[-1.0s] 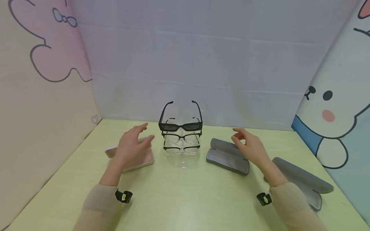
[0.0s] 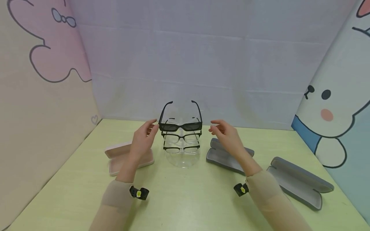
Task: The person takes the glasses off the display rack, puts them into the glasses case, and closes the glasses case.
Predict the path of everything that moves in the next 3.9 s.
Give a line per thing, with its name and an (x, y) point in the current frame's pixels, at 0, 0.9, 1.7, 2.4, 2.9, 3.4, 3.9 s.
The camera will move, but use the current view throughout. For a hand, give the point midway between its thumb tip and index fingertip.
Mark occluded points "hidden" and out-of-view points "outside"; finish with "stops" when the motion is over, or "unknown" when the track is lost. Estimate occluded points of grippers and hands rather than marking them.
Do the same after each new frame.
black sunglasses: (180, 126) (181, 127) (180, 125) (193, 131) (200, 134) (206, 135) (210, 137)
left hand: (157, 122) (159, 120) (158, 119) (170, 122) (175, 123) (180, 123) (184, 125)
right hand: (209, 124) (201, 119) (201, 118) (217, 123) (224, 126) (230, 127) (235, 127)

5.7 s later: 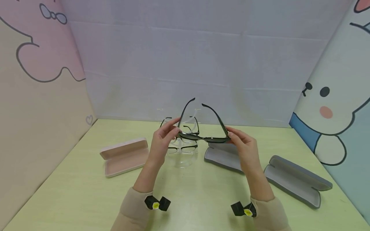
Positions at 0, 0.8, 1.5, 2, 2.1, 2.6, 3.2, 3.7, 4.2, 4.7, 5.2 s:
left hand: (178, 124) (181, 125) (184, 126) (184, 128) (184, 128) (184, 128) (182, 127) stops

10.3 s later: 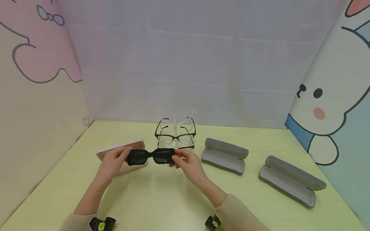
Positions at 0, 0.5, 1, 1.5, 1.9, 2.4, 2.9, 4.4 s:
black sunglasses: (151, 156) (142, 158) (134, 159) (130, 159) (126, 159) (124, 159) (123, 160) (122, 162)
left hand: (131, 151) (121, 156) (113, 157) (109, 159) (104, 161) (102, 163) (103, 163) (99, 149)
right hand: (171, 155) (161, 156) (154, 156) (149, 155) (146, 154) (143, 155) (143, 156) (142, 143)

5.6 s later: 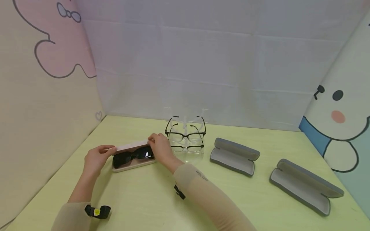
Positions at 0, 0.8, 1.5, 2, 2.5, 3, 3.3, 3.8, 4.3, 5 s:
left hand: (114, 147) (115, 153) (114, 165) (114, 159) (122, 155) (131, 150) (138, 146) (151, 141) (160, 135) (167, 131)
right hand: (147, 141) (148, 148) (149, 156) (149, 156) (151, 160) (161, 161) (173, 158) (190, 150) (206, 140) (206, 133)

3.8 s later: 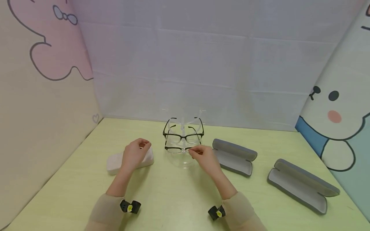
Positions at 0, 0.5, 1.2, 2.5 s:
left hand: (148, 143) (158, 136) (164, 132) (165, 133)
right hand: (188, 151) (203, 140) (203, 134) (206, 133)

